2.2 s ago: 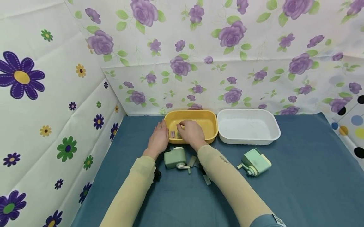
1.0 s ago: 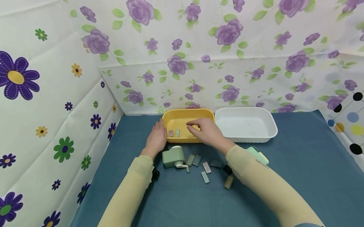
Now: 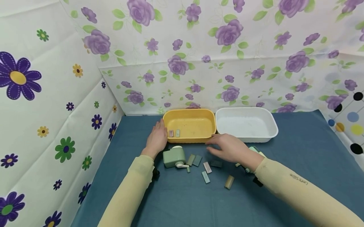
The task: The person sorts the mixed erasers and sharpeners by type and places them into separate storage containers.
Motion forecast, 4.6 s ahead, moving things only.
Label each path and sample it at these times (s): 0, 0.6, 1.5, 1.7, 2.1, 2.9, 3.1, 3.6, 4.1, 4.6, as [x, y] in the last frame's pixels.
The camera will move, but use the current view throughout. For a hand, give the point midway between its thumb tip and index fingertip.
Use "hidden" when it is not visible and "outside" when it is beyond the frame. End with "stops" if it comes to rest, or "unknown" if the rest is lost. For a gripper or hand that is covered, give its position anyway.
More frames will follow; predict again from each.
right hand: [203, 146] [210, 155] [215, 171] [216, 174] [218, 180] [222, 183] stops

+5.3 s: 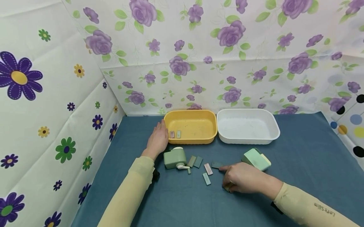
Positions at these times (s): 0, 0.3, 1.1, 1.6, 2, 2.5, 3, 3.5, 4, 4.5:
tan brown eraser: [229, 186] [228, 186] [225, 184] [223, 182] [223, 182] [221, 181] [215, 181] [213, 182] [213, 180] [209, 173]
right hand: [222, 186] [221, 186] [220, 183] [218, 181] [218, 180] [217, 179] [211, 179] [209, 181] [208, 178] [205, 171]

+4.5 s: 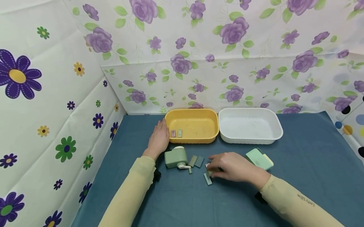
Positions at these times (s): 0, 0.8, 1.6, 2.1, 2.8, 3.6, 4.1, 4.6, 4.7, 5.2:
tan brown eraser: [210, 173] [203, 158] [196, 146] [194, 138] [192, 133] [190, 133] [189, 130] stops
right hand: [206, 171] [199, 159] [193, 147] [191, 140] [189, 134] [187, 133] [186, 130] [186, 129] stops

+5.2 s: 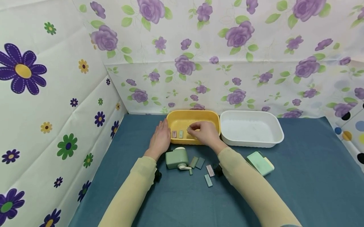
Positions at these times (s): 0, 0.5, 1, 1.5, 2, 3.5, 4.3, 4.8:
right hand: [186, 129] [187, 128] [186, 129] [185, 129] [185, 128] [186, 125] [200, 130] [208, 138]

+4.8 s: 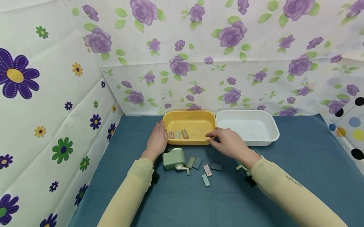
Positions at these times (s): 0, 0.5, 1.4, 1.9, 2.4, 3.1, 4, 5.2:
dark teal eraser: [217, 166] [217, 166] [217, 166] hidden hidden [215, 167] [216, 166] [210, 150]
right hand: [204, 138] [208, 156] [212, 164] [212, 164] [212, 164] [213, 164] [213, 164] [206, 149]

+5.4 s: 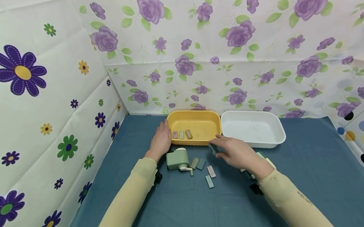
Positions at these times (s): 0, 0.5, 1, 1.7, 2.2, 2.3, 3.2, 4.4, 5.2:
dark teal eraser: [213, 149] [210, 143] [206, 138] [204, 134] [202, 132] [202, 131] [196, 132] [194, 133] [194, 134]
right hand: [209, 148] [206, 143] [203, 138] [201, 134] [199, 132] [199, 131] [192, 132] [191, 131] [189, 128]

